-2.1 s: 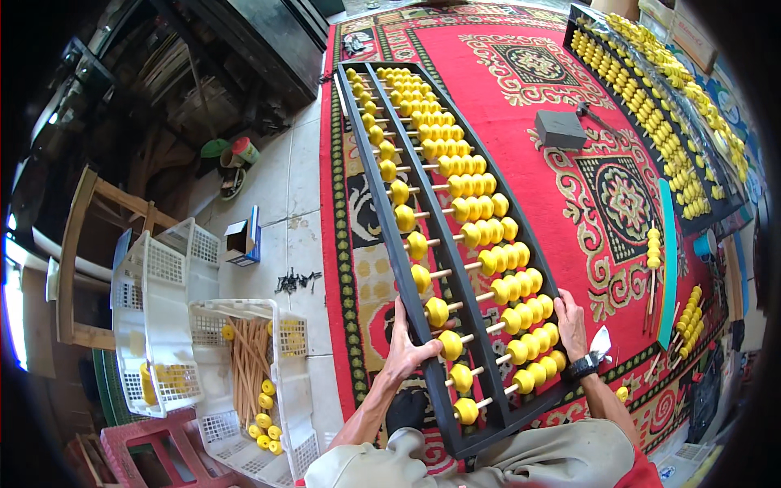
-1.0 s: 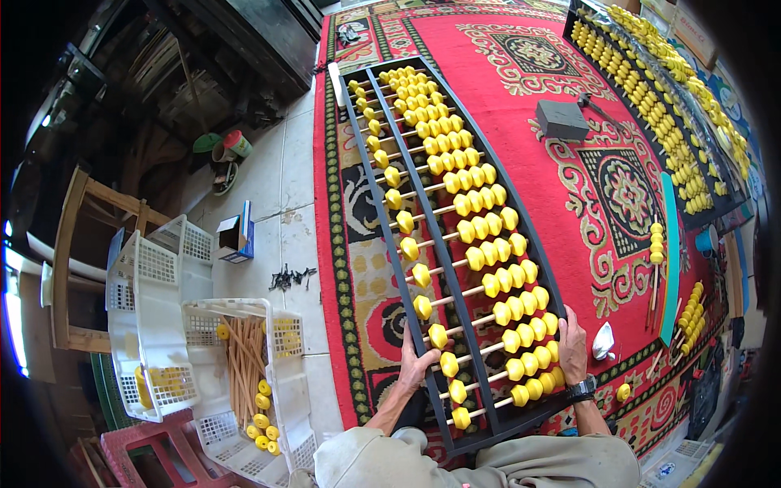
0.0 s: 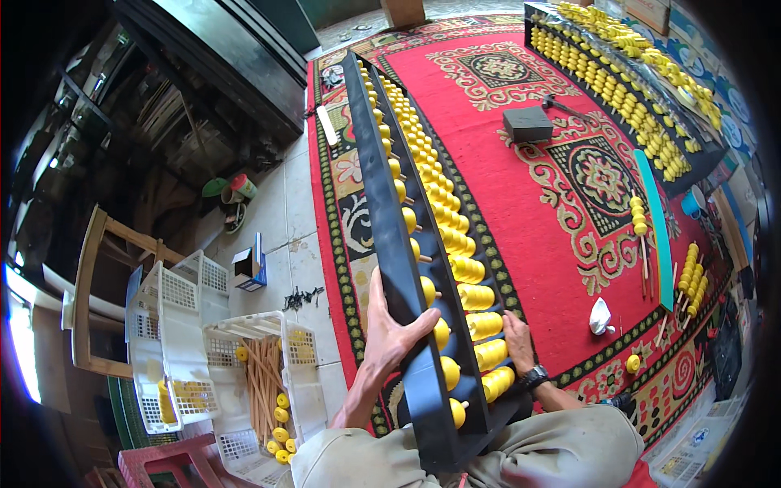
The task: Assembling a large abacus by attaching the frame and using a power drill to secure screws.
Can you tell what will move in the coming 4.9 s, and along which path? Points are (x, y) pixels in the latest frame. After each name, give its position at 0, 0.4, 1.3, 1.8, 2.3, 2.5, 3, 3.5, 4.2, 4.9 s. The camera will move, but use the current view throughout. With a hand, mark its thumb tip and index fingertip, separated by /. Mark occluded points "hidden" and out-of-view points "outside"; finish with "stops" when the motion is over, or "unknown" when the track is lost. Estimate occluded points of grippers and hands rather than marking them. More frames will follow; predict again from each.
large black-framed abacus with yellow beads: (430, 232) (444, 219) (451, 217) (450, 219) (452, 218) (453, 217) (453, 216) (455, 217) stops
left hand: (440, 312)/(401, 261) (485, 297)/(431, 238) (513, 282)/(447, 237) (517, 280)/(448, 238) (520, 281)/(452, 238) (521, 281)/(453, 237) stops
right hand: (506, 316)/(501, 313) (482, 341)/(479, 331) (517, 310)/(517, 271) (515, 312)/(523, 266) (515, 316)/(528, 267) (516, 315)/(529, 266) (517, 316)/(530, 267) (520, 314)/(533, 266) (502, 346)/(538, 270) (492, 358)/(534, 271)

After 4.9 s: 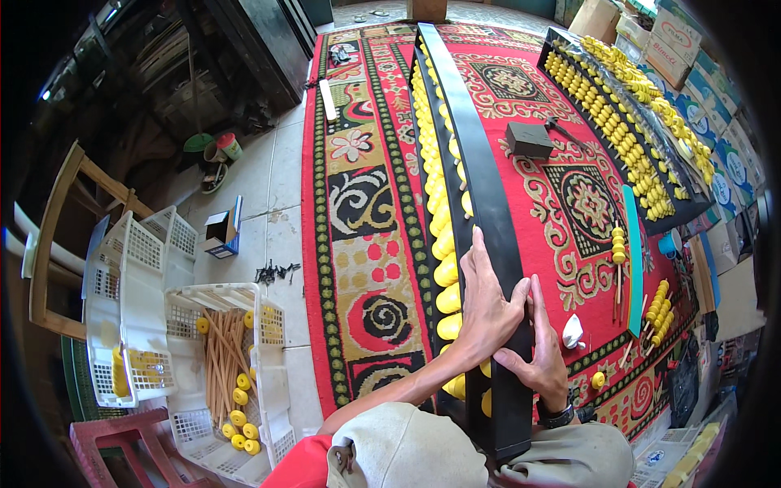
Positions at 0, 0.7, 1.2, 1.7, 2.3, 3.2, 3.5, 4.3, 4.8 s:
large black-framed abacus with yellow beads: (475, 210) (481, 210) (501, 218) (500, 214) (500, 213) (497, 216) (496, 214) (470, 225) (447, 225)
left hand: (522, 280)/(469, 228) (523, 267)/(486, 230) (446, 303)/(441, 301) (443, 312)/(439, 300) (445, 316)/(439, 299) (441, 315)/(438, 301) (445, 321)/(444, 305) (405, 295)/(409, 302) (373, 294)/(377, 303)
right hand: (491, 356)/(536, 277) (502, 357)/(545, 275) (563, 322)/(581, 271) (568, 319)/(582, 275) (566, 319)/(581, 278) (553, 325)/(579, 270) (555, 323)/(578, 270) (543, 337)/(543, 303) (516, 338)/(510, 304)

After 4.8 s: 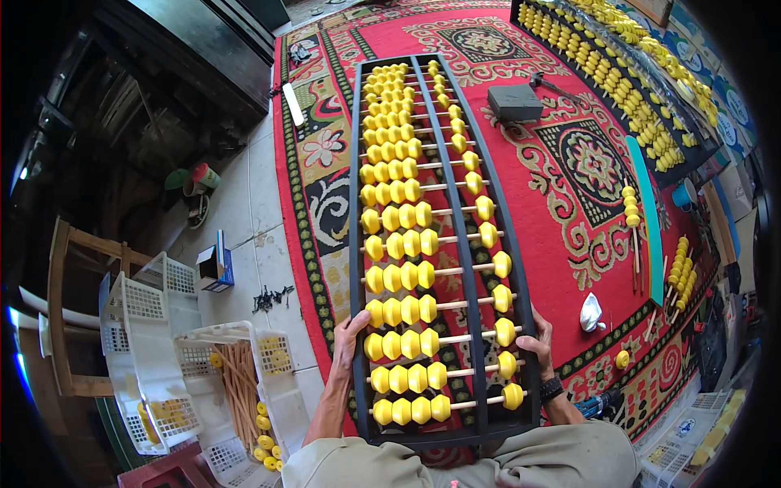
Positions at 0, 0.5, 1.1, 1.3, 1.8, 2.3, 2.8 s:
large black-framed abacus with yellow beads: (430, 226) (430, 221) (437, 247) stops
blue cordless power drill: (594, 406) (594, 406) (594, 406) (594, 406) (584, 418) stops
left hand: (366, 310)/(374, 316) (402, 293)/(403, 296) (346, 259)/(349, 270) (340, 250)/(343, 255) (415, 410)/(439, 393) (424, 409)/(439, 394) (527, 366)/(552, 351)
right hand: (523, 341)/(515, 298) (536, 290)/(529, 263) (580, 361)/(590, 346) (588, 421)/(607, 413) (561, 426)/(596, 413) (562, 423)/(603, 410) (561, 424)/(604, 411)

